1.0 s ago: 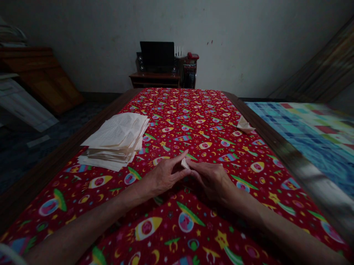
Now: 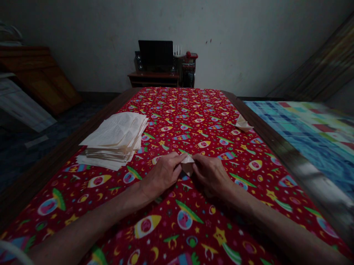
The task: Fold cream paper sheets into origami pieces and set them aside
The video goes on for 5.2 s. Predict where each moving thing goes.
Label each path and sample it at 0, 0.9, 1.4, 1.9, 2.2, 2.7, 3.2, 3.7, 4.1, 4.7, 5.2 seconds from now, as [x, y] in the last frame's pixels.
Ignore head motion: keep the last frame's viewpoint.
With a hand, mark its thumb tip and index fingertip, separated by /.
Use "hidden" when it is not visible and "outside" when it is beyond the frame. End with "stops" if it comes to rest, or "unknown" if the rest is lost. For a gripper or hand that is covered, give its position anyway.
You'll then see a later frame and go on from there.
cream folded paper origami piece: [188, 163] [189, 168] [190, 166] [189, 166] [189, 166] [188, 170] [189, 172] [188, 172] [188, 171] [189, 170] [194, 160]
left hand: [182, 164]/[190, 160] [184, 164]/[192, 164] [183, 166]/[192, 157] [181, 167]/[190, 158] [179, 169]/[186, 163] [182, 169]/[185, 170] [183, 170]/[182, 172] [182, 169]/[179, 172] [181, 167]/[181, 167] [186, 168]/[181, 169] [189, 168]/[188, 163]
right hand: [194, 165]/[192, 166] [193, 164]/[194, 164] [198, 168]/[193, 158] [199, 167]/[190, 163] [198, 167]/[187, 160] [196, 173]/[190, 169] [196, 171]/[197, 178] [196, 171]/[199, 176] [196, 169]/[198, 173] [196, 169]/[197, 170] [196, 163]/[196, 164]

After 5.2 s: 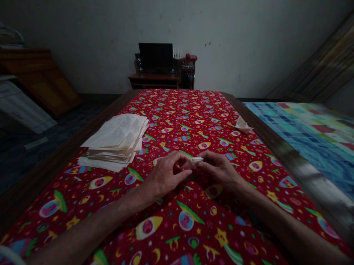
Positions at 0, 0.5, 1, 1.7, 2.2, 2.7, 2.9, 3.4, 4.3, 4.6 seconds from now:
cream folded paper origami piece: [195, 161] [187, 160] [189, 161] [188, 166] [187, 169] [186, 168] [186, 168] [187, 171] [188, 177] [189, 173]
left hand: [190, 169]/[189, 164] [183, 166]/[181, 170] [185, 159]/[187, 160] [184, 172]/[183, 174] [182, 167]/[179, 170] [183, 167]/[181, 167] [180, 163]/[182, 165] [185, 166]/[186, 163] [188, 166]/[189, 168] [187, 164]/[187, 168]
right hand: [197, 164]/[197, 165] [196, 170]/[192, 164] [197, 162]/[196, 165] [197, 172]/[194, 174] [193, 167]/[197, 171] [194, 167]/[194, 170] [196, 168]/[196, 173] [192, 170]/[191, 165] [193, 168]/[191, 169] [194, 168]/[194, 171]

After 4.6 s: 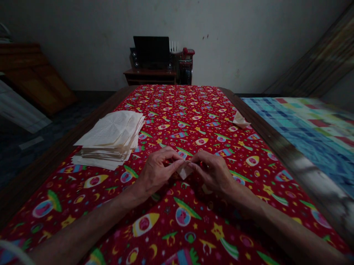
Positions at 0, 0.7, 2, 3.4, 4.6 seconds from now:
cream folded paper origami piece: [185, 169] [185, 156] [186, 164] [184, 168] [187, 165]
left hand: [183, 161]/[183, 165] [168, 157]/[166, 158] [181, 166]/[185, 163] [175, 171]/[178, 168] [176, 163]/[176, 165]
right hand: [191, 164]/[191, 168] [203, 153]/[203, 157] [193, 169]/[189, 169] [194, 170]/[201, 176] [199, 166]/[199, 171]

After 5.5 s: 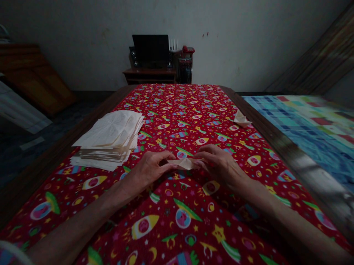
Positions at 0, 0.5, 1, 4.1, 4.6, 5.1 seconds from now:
cream folded paper origami piece: [185, 163] [185, 156] [189, 153] [239, 116] [240, 114] [249, 114]
left hand: [177, 165]/[177, 162] [175, 155]/[177, 154] [184, 161]/[186, 158] [181, 168]/[189, 171] stops
right hand: [196, 161]/[192, 160] [195, 156]/[190, 157] [196, 154]/[192, 156] [238, 119]/[241, 115] [243, 116]/[246, 119] [248, 115]/[251, 115]

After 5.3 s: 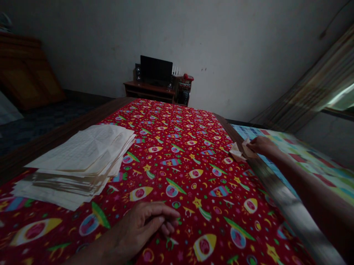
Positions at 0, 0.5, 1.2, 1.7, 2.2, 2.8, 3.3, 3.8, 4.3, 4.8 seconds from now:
cream folded paper origami piece: [247, 148] [242, 147] [239, 146] [237, 146] [236, 146] [236, 147] [234, 150] [233, 151] [232, 149] [229, 149]
cream folded paper boat: [236, 153] [236, 153] [236, 153] [236, 153] [236, 153] [236, 153] [232, 154] [234, 155] [229, 152] [227, 151]
left hand: [169, 218]/[178, 220] [169, 217]/[178, 219] [168, 218]/[179, 220] [168, 218]/[179, 220] [167, 219]/[180, 222] [168, 221]/[180, 223] [168, 219]/[181, 223] [167, 222]/[181, 225] [167, 221]/[181, 224] [197, 180]/[213, 185]
right hand: [245, 149]/[248, 147] [240, 147]/[242, 144] [237, 146]/[239, 144] unknown

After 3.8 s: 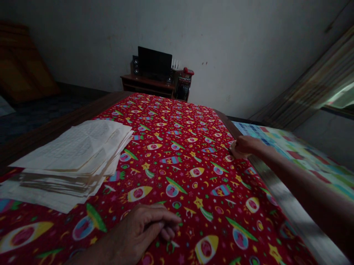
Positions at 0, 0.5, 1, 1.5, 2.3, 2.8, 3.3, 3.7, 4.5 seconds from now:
cream folded paper boat: [236, 153] [231, 150] [228, 150] [233, 149] hidden hidden hidden hidden hidden
left hand: [167, 223]/[182, 226] [167, 222]/[182, 225] [199, 180]/[215, 185] [223, 144]/[230, 144] [215, 145]/[223, 139] [181, 160]/[191, 162] [173, 174]/[185, 179] stops
right hand: [233, 145]/[235, 141] [238, 147]/[238, 148] [235, 150]/[235, 151] [235, 149]/[236, 152] [228, 151]/[228, 151] [234, 147]/[234, 147] [239, 147]/[238, 147] [232, 145]/[232, 148] [237, 147]/[237, 150]

